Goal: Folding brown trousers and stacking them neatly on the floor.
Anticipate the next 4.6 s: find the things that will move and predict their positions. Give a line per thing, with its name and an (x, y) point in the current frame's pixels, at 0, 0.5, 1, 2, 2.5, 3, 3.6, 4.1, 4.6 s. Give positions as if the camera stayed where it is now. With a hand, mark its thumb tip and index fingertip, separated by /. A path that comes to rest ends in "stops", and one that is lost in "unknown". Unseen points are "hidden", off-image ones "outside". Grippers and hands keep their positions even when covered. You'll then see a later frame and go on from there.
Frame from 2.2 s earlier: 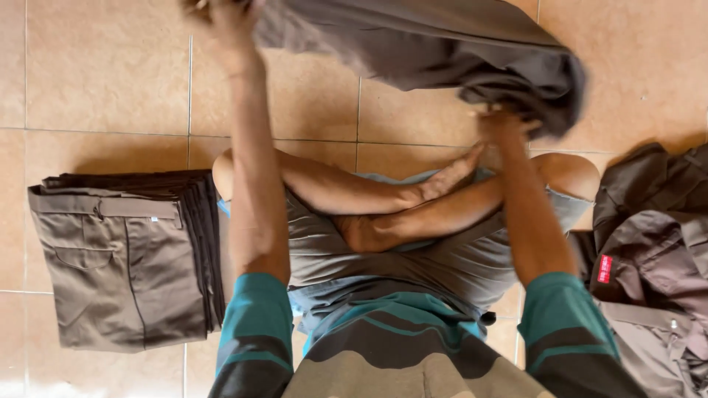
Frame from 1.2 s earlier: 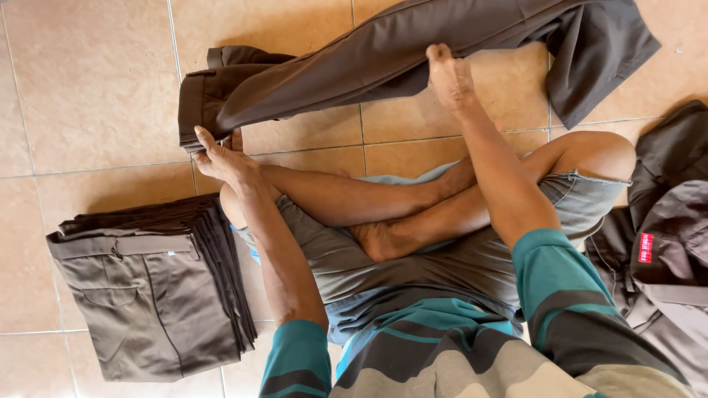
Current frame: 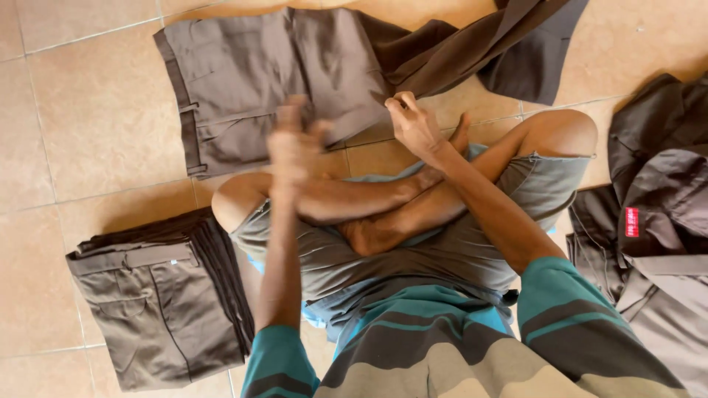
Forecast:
brown trousers: (348, 75) (350, 87) (324, 103) (329, 95) (331, 94) (332, 98) (329, 98) (329, 100) (313, 108)
left hand: (324, 125)/(301, 100) (286, 110)/(296, 95) (173, 84)/(183, 52) (299, 158)/(281, 130) (276, 123)/(248, 112) (291, 128)/(275, 109) (319, 125)/(301, 106) (319, 128)/(301, 111) (315, 135)/(300, 113)
right hand: (395, 109)/(388, 107) (414, 105)/(412, 97) (435, 61)/(429, 59) (446, 95)/(462, 89) (471, 71)/(478, 72) (456, 85)/(474, 87) (471, 80)/(476, 89) (475, 77)/(475, 87) (443, 63)/(451, 78)

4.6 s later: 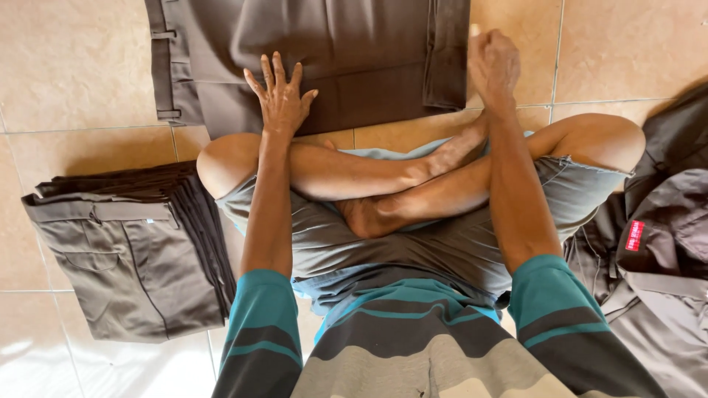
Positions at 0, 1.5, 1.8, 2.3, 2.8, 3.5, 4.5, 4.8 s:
brown trousers: (315, 61) (299, 60) (333, 42) (341, 37) (304, 38) (312, 39) (331, 43) (326, 38)
left hand: (314, 93)/(299, 64) (296, 77)/(289, 71) (311, 83)/(294, 63) (309, 76)/(304, 70) (330, 85)/(313, 84) (331, 95)/(310, 87) (330, 72)/(317, 41) (337, 67)/(312, 65)
right hand: (477, 29)/(481, 49) (439, 51)/(456, 55) (544, 36)/(563, 32) (487, 64)/(489, 53) (342, 61)/(338, 54) (469, 57)/(475, 60) (487, 36)/(502, 54) (495, 46)/(502, 53)

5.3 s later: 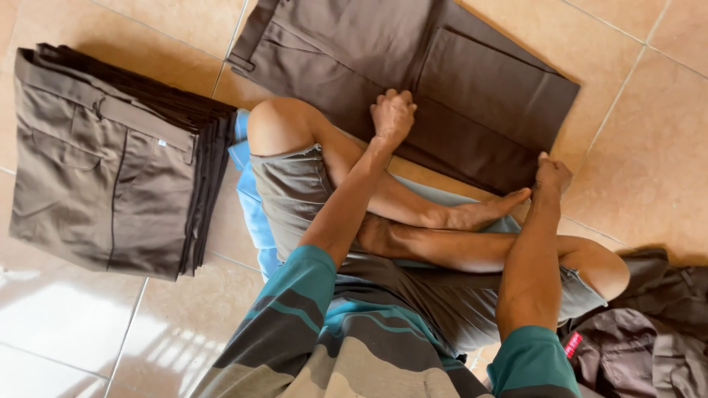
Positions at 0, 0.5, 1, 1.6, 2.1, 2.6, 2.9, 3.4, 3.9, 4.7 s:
brown trousers: (407, 72) (420, 77) (418, 74) (463, 101) (413, 76) (423, 71) (437, 89) (451, 98) (380, 40) (431, 95)
left hand: (415, 106)/(408, 104) (426, 87)/(421, 56) (420, 94)/(413, 96) (457, 133)/(448, 118) (446, 171)/(438, 149) (442, 168)/(439, 145) (378, 84)/(356, 76) (396, 88)/(390, 77) unknown
right hand: (537, 151)/(541, 160) (549, 153)/(548, 168) (540, 156)/(550, 173) (659, 152)/(667, 161) (406, 45)/(403, 59) (467, 128)/(478, 132) (486, 130)/(526, 122) (473, 128)/(489, 119) (508, 84)/(498, 78) (428, 145)/(431, 161)

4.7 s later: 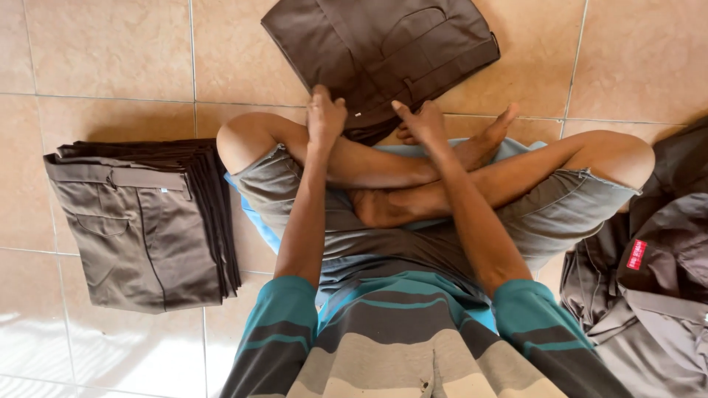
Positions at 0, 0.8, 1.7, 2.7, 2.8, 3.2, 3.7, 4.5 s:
brown trousers: (382, 53) (404, 36) (415, 36) (425, 28) (423, 28) (424, 44) (383, 39) (386, 47)
left hand: (342, 103)/(328, 95) (322, 69)/(308, 63) (349, 111)/(343, 110) (313, 24)/(295, 24) (312, 13)/(289, 18) (357, 69)/(346, 77) (297, 48)/(289, 45) (350, 87)/(320, 56)
right hand: (394, 103)/(409, 118) (461, 86)/(474, 94) (506, 60)/(510, 47) (404, 136)/(389, 124) (405, 137)/(390, 125) (401, 136)/(395, 126) (421, 109)/(419, 109) (459, 71)/(475, 74)

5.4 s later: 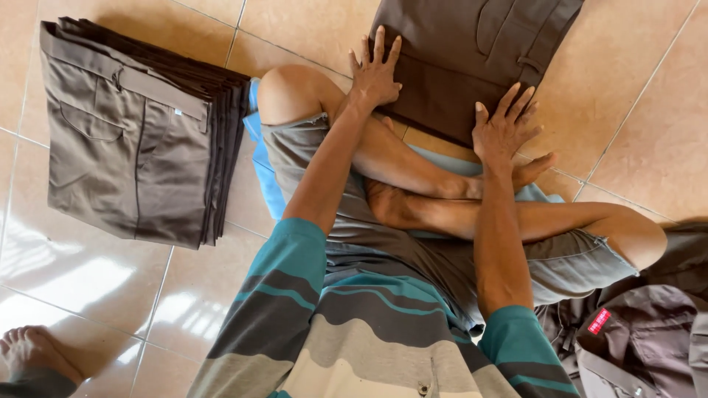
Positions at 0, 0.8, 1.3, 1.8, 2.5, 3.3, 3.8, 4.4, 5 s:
brown trousers: (467, 57) (465, 58) (470, 47) (412, 49) (71, 144) (104, 171) (141, 149) stops
left hand: (399, 84)/(397, 36) (389, 38)/(365, 21) (390, 42)/(381, 27) (334, 41)/(319, 40) (51, 177)/(30, 196) (121, 222)/(124, 233) (144, 128)/(87, 147) (536, 41)/outside outside
right hand: (481, 99)/(519, 84) (514, 85)/(532, 93) (535, 68)/(537, 72) (512, 18)/(525, 37) (181, 13)/(203, 15) (148, 86)/(134, 57) outside (638, 113)/outside (705, 366)/outside

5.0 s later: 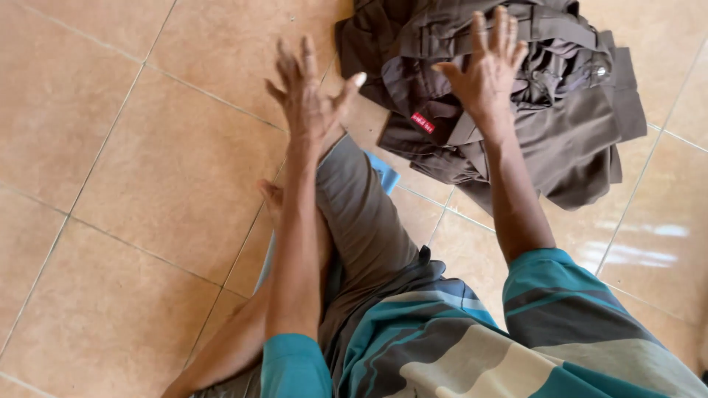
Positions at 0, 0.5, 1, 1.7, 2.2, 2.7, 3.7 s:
brown trousers: (487, 77) (483, 74) (424, 99) (211, 214) (207, 230) (192, 273) (212, 275)
left hand: (360, 78)/(303, 35) (438, 108)/(406, 86) (361, 95)/(358, 98) (211, 293)/(211, 299) (177, 309)/(196, 308) (75, 312)/(47, 300) (197, 320)/(179, 313)
right hand: (431, 63)/(482, 11) (483, 112)/(491, 97) (390, 171)/(418, 138) (211, 213)/(192, 166) (229, 249)/(225, 243) (231, 258)/(236, 245) (218, 246)/(212, 218)

